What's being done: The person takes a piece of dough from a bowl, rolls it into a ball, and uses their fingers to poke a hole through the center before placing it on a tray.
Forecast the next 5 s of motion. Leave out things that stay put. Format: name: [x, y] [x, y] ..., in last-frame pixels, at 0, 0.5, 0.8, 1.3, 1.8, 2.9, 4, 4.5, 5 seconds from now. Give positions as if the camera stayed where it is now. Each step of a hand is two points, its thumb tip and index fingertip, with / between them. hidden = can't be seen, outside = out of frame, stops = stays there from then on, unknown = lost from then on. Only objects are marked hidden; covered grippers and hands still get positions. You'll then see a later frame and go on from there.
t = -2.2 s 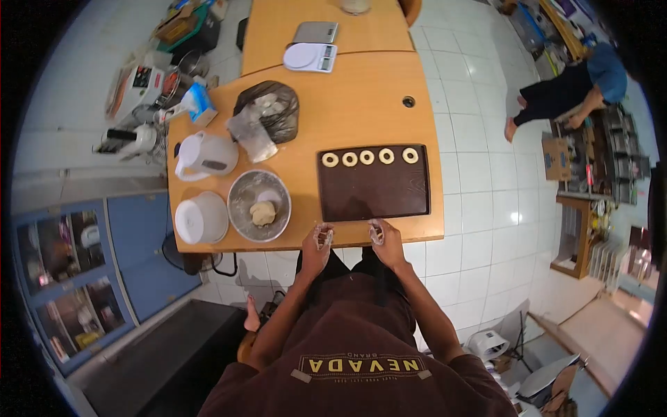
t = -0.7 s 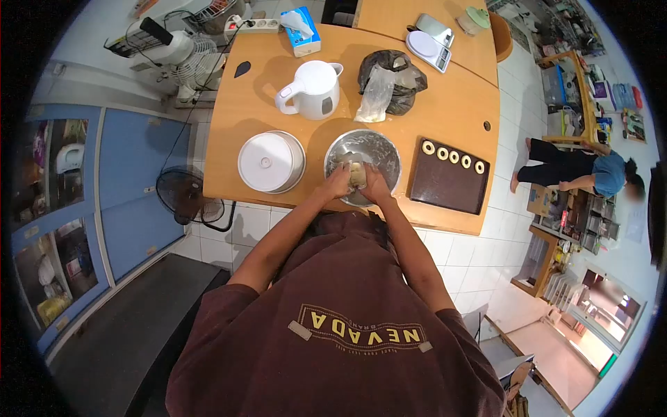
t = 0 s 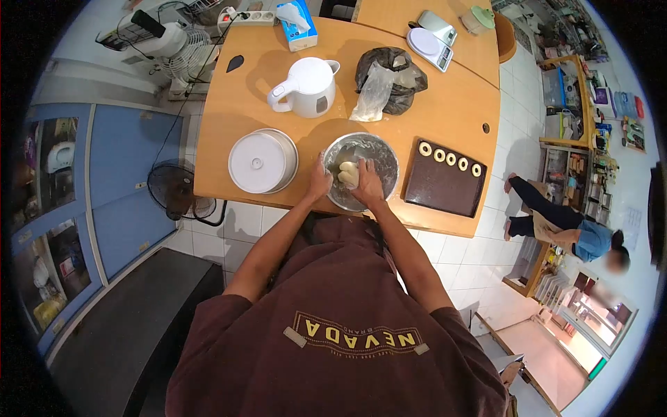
left hand: [327, 172]/[323, 148] [326, 169]/[327, 151] [327, 174]/[329, 161] [332, 169]/[327, 148] [330, 172]/[328, 153] [330, 174]/[327, 157] [330, 172]/[330, 156] [333, 168]/[331, 152] [333, 168]/[334, 151]
right hand: [349, 187]/[361, 161] [345, 170]/[355, 158] [342, 163]/[348, 160] [348, 149]/[357, 147] [347, 177]/[351, 164] [363, 170]/[361, 159] [351, 146]/[354, 154] [364, 165]/[359, 152] [342, 162]/[349, 162]

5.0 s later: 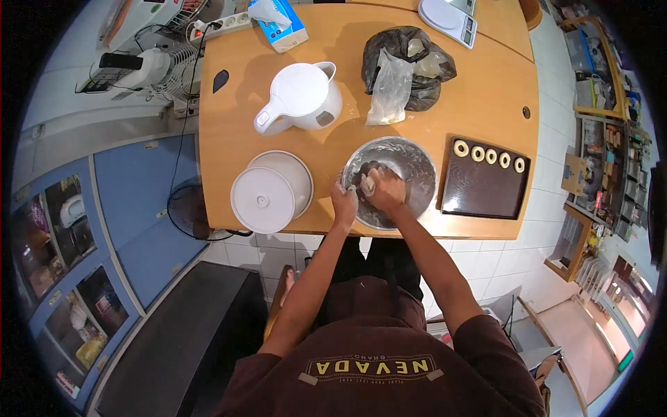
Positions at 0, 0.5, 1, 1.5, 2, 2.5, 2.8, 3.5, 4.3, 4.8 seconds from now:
large lump of dough: [369, 183] [379, 179] [370, 193] [366, 179] [383, 184] [369, 197] [365, 188] [371, 181] [398, 193] [395, 214]
steel mixing bowl: [389, 182] [388, 181] [387, 182] [388, 182] [389, 181] [390, 183] [391, 184] [390, 181] [396, 196] [396, 196]
left hand: [353, 188]/[352, 167] [352, 190]/[349, 171] [354, 188]/[351, 169] [353, 190]/[350, 173] [352, 189]/[350, 171] [353, 186]/[349, 160] [353, 189]/[351, 169] [352, 182]/[349, 168] [369, 184]/[359, 164] [388, 180]/[384, 193]
right hand: [363, 179]/[372, 177] [379, 159]/[386, 160] [371, 193]/[371, 177] [362, 180]/[369, 173] [388, 170]/[391, 161] [366, 200]/[369, 183] [360, 182]/[369, 170] [378, 159]/[385, 157] [399, 198]/[411, 175] [413, 201]/[419, 195]

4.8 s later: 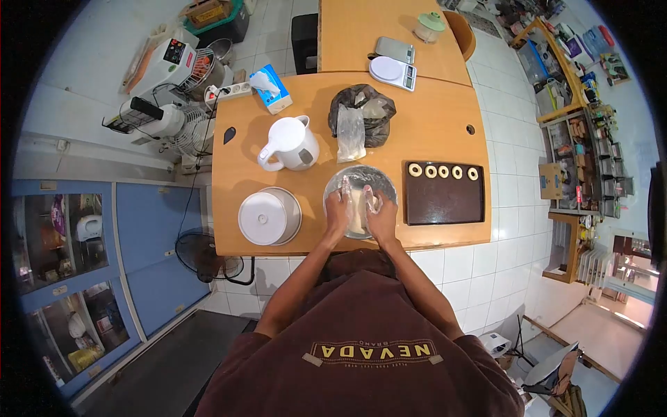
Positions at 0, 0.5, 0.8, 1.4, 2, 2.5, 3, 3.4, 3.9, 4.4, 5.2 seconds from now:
large lump of dough: [356, 210] [355, 198] [356, 189] [361, 191] [357, 187] [355, 199] [349, 190] [364, 180] [374, 185] [363, 194] [358, 190]
left hand: [347, 183]/[347, 198] [326, 180]/[347, 177] [329, 178]/[350, 180] [341, 179]/[353, 177] [330, 169]/[344, 174] [329, 166]/[373, 175] [318, 172]/[338, 170] [326, 179]/[350, 168] [337, 187]/[335, 154] [358, 189]/[368, 152] [378, 203]/[372, 179]
right hand: [367, 197]/[374, 195] [372, 180]/[373, 170] [351, 201]/[366, 173] [355, 199]/[370, 178] [347, 194]/[363, 177] [348, 214]/[365, 177] [351, 202]/[370, 171] [346, 185]/[379, 156] [352, 193]/[379, 164] [340, 207]/[366, 173] [410, 170]/[397, 159]

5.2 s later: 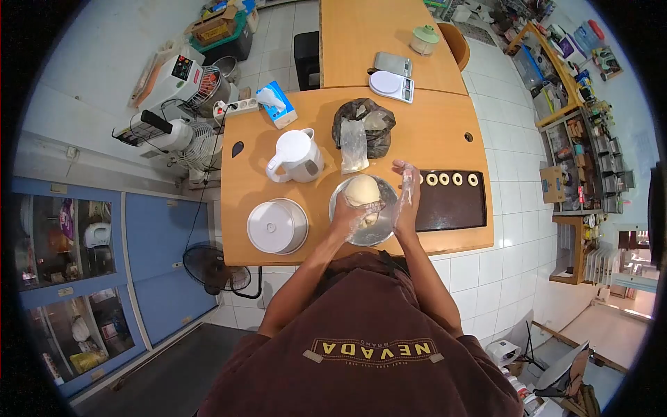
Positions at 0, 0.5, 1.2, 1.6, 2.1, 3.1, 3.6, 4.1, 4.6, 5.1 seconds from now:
large lump of dough: [362, 194] [360, 190] [360, 204] [364, 203] [365, 205] [361, 207] [351, 218] [352, 221] [363, 219] [369, 213]
small piece of dough: hidden hidden hidden hidden hidden hidden hidden [360, 220] [368, 224] [378, 218]
left hand: [380, 205]/[374, 184] [372, 206]/[363, 173] [368, 220]/[369, 200] [375, 214]/[367, 195] [374, 214]/[363, 187] [365, 217]/[363, 194] [360, 223]/[361, 208] [352, 233]/[359, 213] [363, 232]/[371, 214] [371, 224]/[381, 207]
right hand: [408, 171]/[396, 163] [357, 201]/[368, 172] [364, 208]/[371, 190] [354, 201]/[376, 197] [368, 206]/[373, 197] [369, 188]/[374, 187] [368, 218]/[370, 187] [372, 233]/[377, 224] [373, 235]/[377, 226] [381, 229]/[387, 222]

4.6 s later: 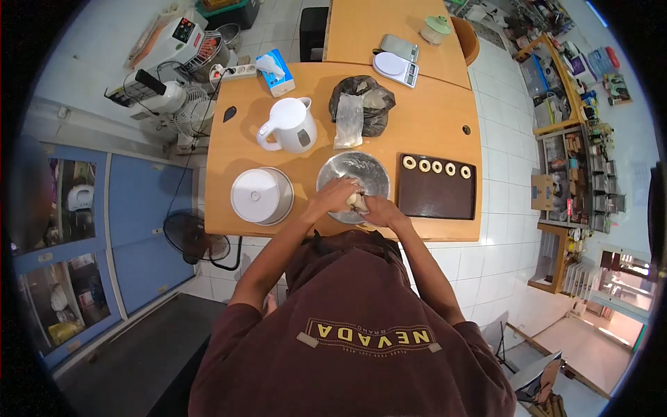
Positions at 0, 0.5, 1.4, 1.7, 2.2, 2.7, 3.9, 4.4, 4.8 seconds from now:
large lump of dough: [351, 196] [358, 191] [347, 183] [348, 175] stops
small piece of dough: [356, 201] [367, 196] [376, 195] [369, 190] [352, 194] [376, 188] [484, 208] [538, 225] [550, 231]
left hand: [351, 209]/[360, 192] [358, 202]/[371, 186] [345, 194]/[351, 171] [343, 187]/[339, 171] [342, 168]/[363, 185] [361, 162]/[384, 181] [468, 184]/[474, 175] [525, 221]/[518, 174] [554, 219]/[537, 165]
right hand: [360, 213]/[365, 205] [369, 208]/[376, 202] [369, 199]/[370, 187] [364, 192]/[370, 179] [353, 204]/[360, 179] [377, 200]/[382, 176] [516, 193]/[492, 159] [569, 229]/[548, 177] [564, 242]/[549, 190]

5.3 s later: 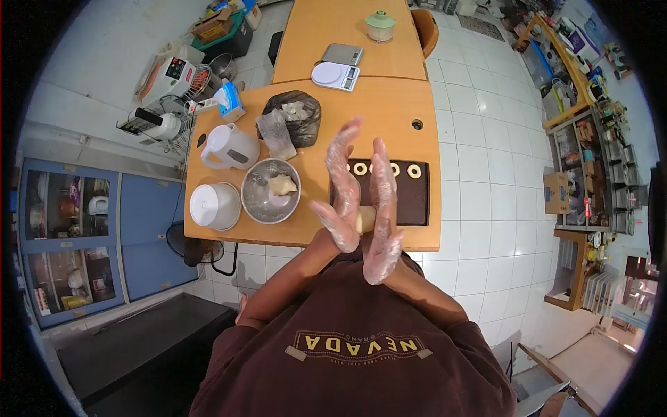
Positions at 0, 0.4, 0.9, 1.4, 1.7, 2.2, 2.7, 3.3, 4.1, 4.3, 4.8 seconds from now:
small piece of dough: [365, 219] [375, 223] [368, 221] [374, 224] [363, 224] [351, 229] [350, 227] [363, 224] [360, 224] stops
left hand: [314, 207]/[349, 124] [299, 205]/[359, 130] [305, 204]/[360, 127] [315, 218]/[372, 144] [280, 200]/[350, 127] [274, 214]/[336, 129] [298, 208]/[339, 140] [317, 223]/[359, 156] [312, 211]/[349, 150] [296, 209]/[342, 144] [287, 201]/[340, 137]
right hand: [411, 239]/[382, 152] [426, 233]/[398, 146] [409, 237]/[385, 151] [438, 238]/[418, 145] [411, 240]/[394, 146] [391, 244]/[368, 156] [382, 242]/[365, 160] [420, 205]/[393, 137] [408, 204]/[378, 143] [396, 207]/[377, 145] [393, 209]/[377, 147]

